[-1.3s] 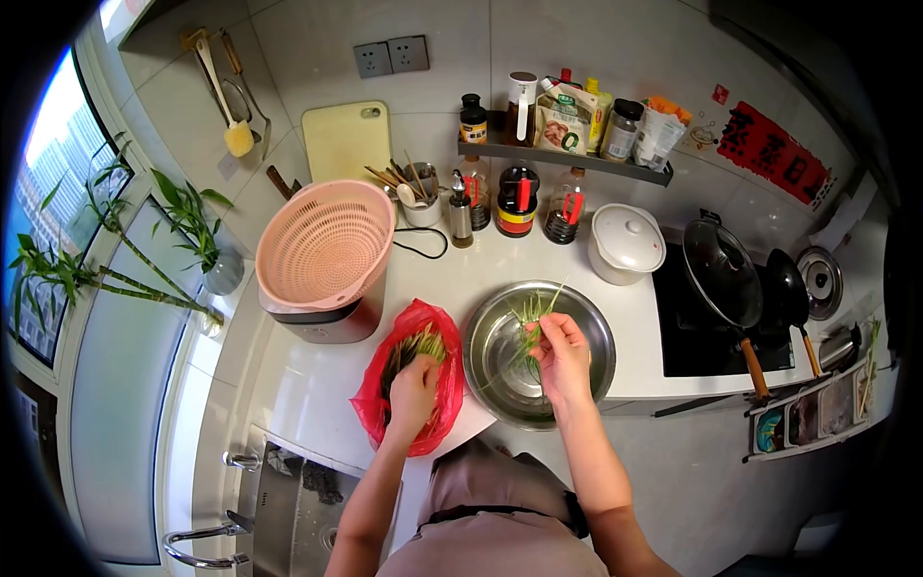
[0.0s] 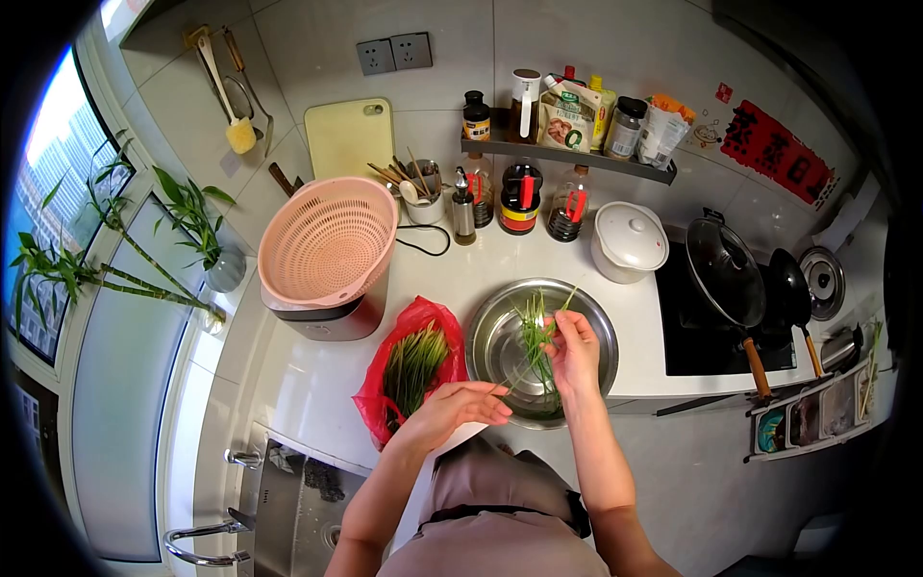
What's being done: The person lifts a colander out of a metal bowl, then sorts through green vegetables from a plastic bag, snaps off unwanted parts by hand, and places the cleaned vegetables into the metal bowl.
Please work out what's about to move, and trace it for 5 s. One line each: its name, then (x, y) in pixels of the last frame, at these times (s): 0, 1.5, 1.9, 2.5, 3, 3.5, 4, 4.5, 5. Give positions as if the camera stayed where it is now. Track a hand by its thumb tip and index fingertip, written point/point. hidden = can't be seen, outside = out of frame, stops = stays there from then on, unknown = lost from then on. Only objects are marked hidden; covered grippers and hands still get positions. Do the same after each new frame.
green chive stalk: hidden hidden hidden (437, 367) (512, 338) (513, 341) (490, 352) (497, 353) (516, 349)
left hand: (482, 392)/(501, 392) (404, 370)/(398, 367) (403, 375)/(396, 372) (418, 381)/(418, 381) (437, 401)/(441, 390) (448, 366)/(441, 355) (479, 340)/(478, 333) (463, 338)/(467, 339) (426, 366)/(420, 369)
right hand: (561, 315)/(557, 314) (451, 382)/(449, 372) (450, 391)/(450, 383) (442, 365)/(438, 359) (520, 312)/(511, 301) (520, 341)/(508, 324) (497, 359)/(500, 341) (495, 357)/(502, 349) (510, 351)/(509, 347)

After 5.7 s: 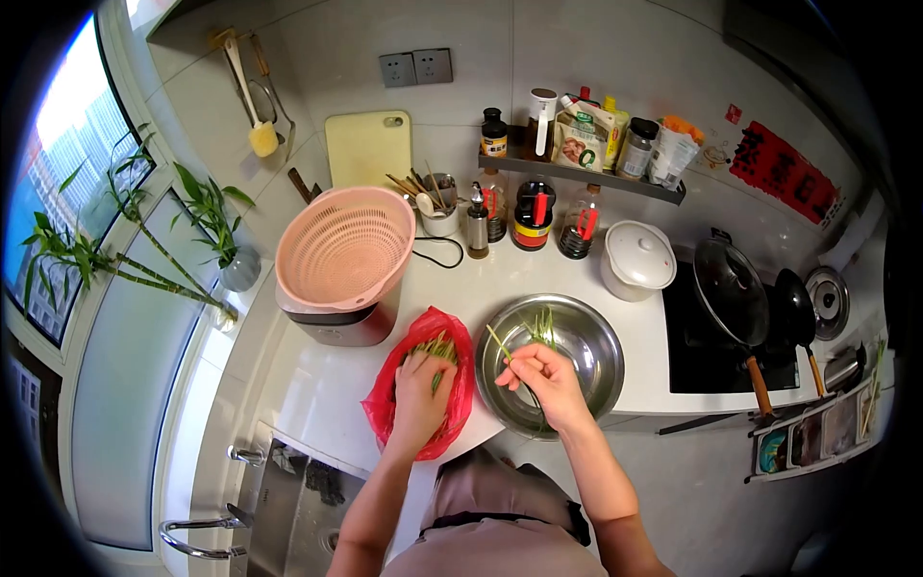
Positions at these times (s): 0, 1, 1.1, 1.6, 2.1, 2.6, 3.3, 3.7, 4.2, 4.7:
green chive stalk: (513, 364) (500, 373) (501, 373) (518, 364) (555, 345) (558, 345) (555, 359) (555, 362) (558, 359) (565, 354)
left hand: (451, 375)/(449, 362) (477, 347)/(479, 345) (476, 348)/(478, 345) (457, 347)/(461, 346) (429, 407)/(429, 408) (437, 407)/(430, 403) (509, 386)/(529, 394) (510, 400)/(526, 398) (515, 413)/(522, 403) (503, 413)/(511, 404)
right hand: (515, 362)/(506, 363) (505, 376)/(501, 375) (506, 376)/(502, 377) (519, 367)/(516, 367) (585, 312)/(574, 308) (592, 311)/(581, 308) (610, 300)/(604, 297) stops

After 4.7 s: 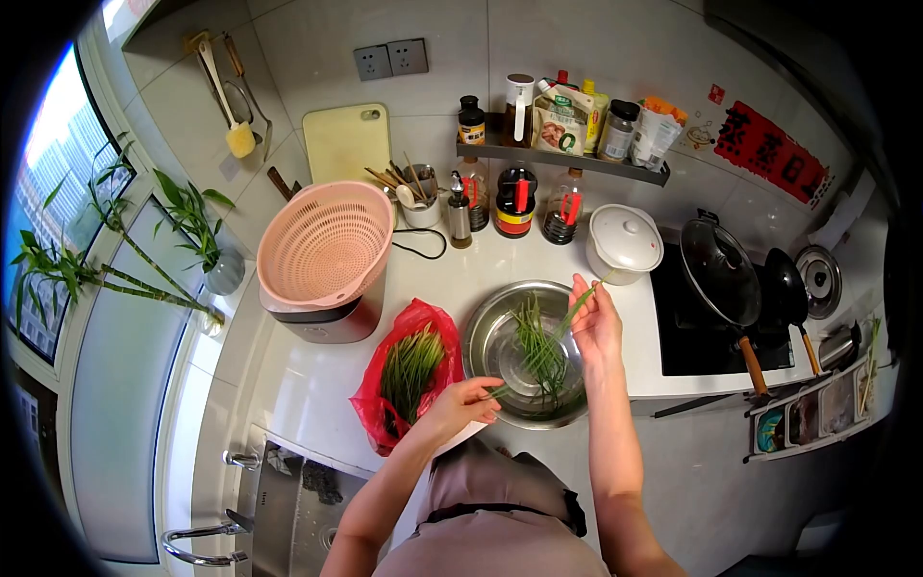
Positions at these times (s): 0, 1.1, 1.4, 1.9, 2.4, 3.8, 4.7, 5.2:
green chive stalk: hidden hidden hidden hidden (429, 362) (535, 327) (524, 329) (546, 322)
left hand: (491, 403)/(499, 394) (445, 409)/(438, 404) (403, 365)/(400, 368) (401, 368)/(395, 367) (424, 342)/(431, 340) (468, 381)/(481, 381) (476, 373)/(486, 366) (428, 397)/(426, 397)
right hand: (600, 285)/(593, 284) (541, 324)/(544, 318) (529, 335)/(523, 331) (517, 357)/(507, 358) (476, 348)/(465, 346) (563, 304)/(554, 302) (540, 315)/(532, 313) (563, 309)/(555, 305)

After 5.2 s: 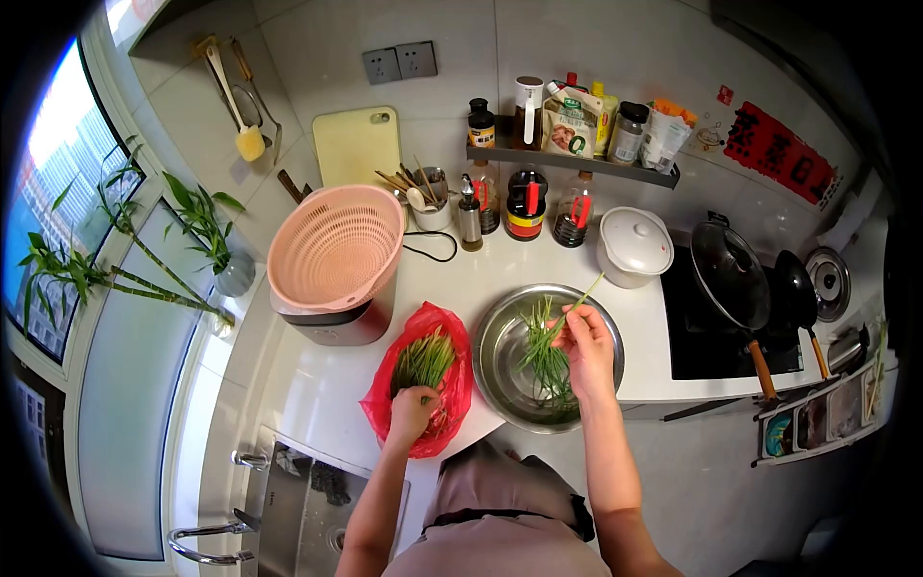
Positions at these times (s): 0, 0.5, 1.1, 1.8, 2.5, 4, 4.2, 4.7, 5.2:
green chive stalk: (557, 326) (548, 325) (556, 341) (554, 339) (552, 333) (506, 378) (505, 380) (505, 383) (538, 372)
left hand: (438, 400)/(435, 400) (486, 395)/(502, 385) (489, 417)/(504, 408) (477, 417)/(486, 413) (443, 414)/(439, 410) (477, 361)/(481, 361) (482, 363)/(483, 363) (466, 359)/(468, 361) (428, 364)/(429, 366)
right hand: (573, 313)/(565, 309) (570, 308)/(562, 304) (600, 296)/(593, 295) (598, 299)/(592, 296) (564, 326)/(553, 320) (508, 376)/(506, 381) (507, 380)/(505, 383) (506, 383)/(503, 390) (538, 365)/(533, 371)

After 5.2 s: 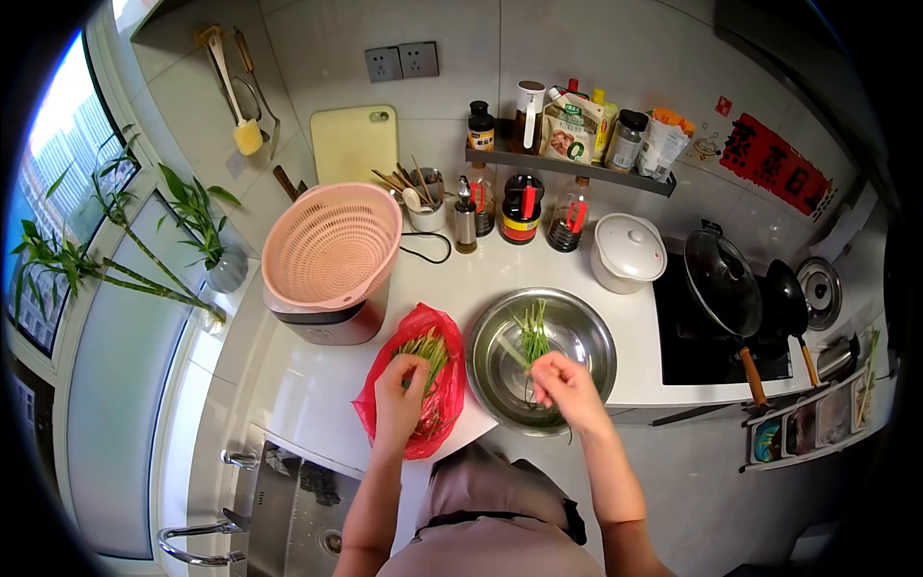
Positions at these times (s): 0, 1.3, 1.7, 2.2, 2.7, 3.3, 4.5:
green chive stalk: hidden hidden hidden (428, 376) (503, 345) (543, 345) hidden
left hand: (425, 366)/(425, 367) (421, 389)/(409, 388) (406, 366)/(395, 363) (426, 377)/(423, 377) (426, 390)/(423, 404) (446, 417)/(438, 416) (407, 371)/(402, 369)
right hand: (535, 368)/(530, 374) (498, 372)/(494, 366) (472, 389)/(469, 384) (445, 376)/(443, 368) (524, 321)/(515, 325) (548, 313)/(544, 319) (510, 376)/(503, 374)

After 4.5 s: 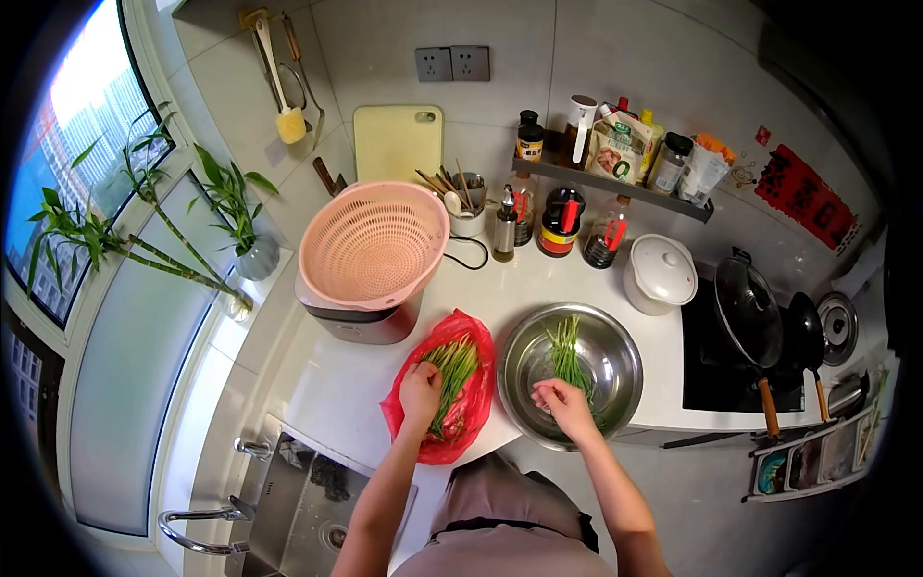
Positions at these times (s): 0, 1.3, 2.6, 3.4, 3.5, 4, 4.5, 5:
green chive stalk: hidden (523, 386) (586, 363) (579, 366) (580, 366) (584, 365) (580, 360) (572, 353)
left hand: (438, 376)/(433, 374) (498, 359)/(501, 359) (460, 419)/(455, 412) (545, 400)/(558, 390) (548, 403)/(559, 393) (535, 399)/(540, 386) (460, 406)/(459, 399) (540, 397)/(542, 394)
right hand: (541, 389)/(534, 387) (521, 391)/(526, 380) (605, 335)/(592, 331) (598, 336)/(589, 329) (601, 336)/(591, 329) (603, 337)/(595, 331) (606, 333)/(601, 330) (597, 335)/(594, 330)

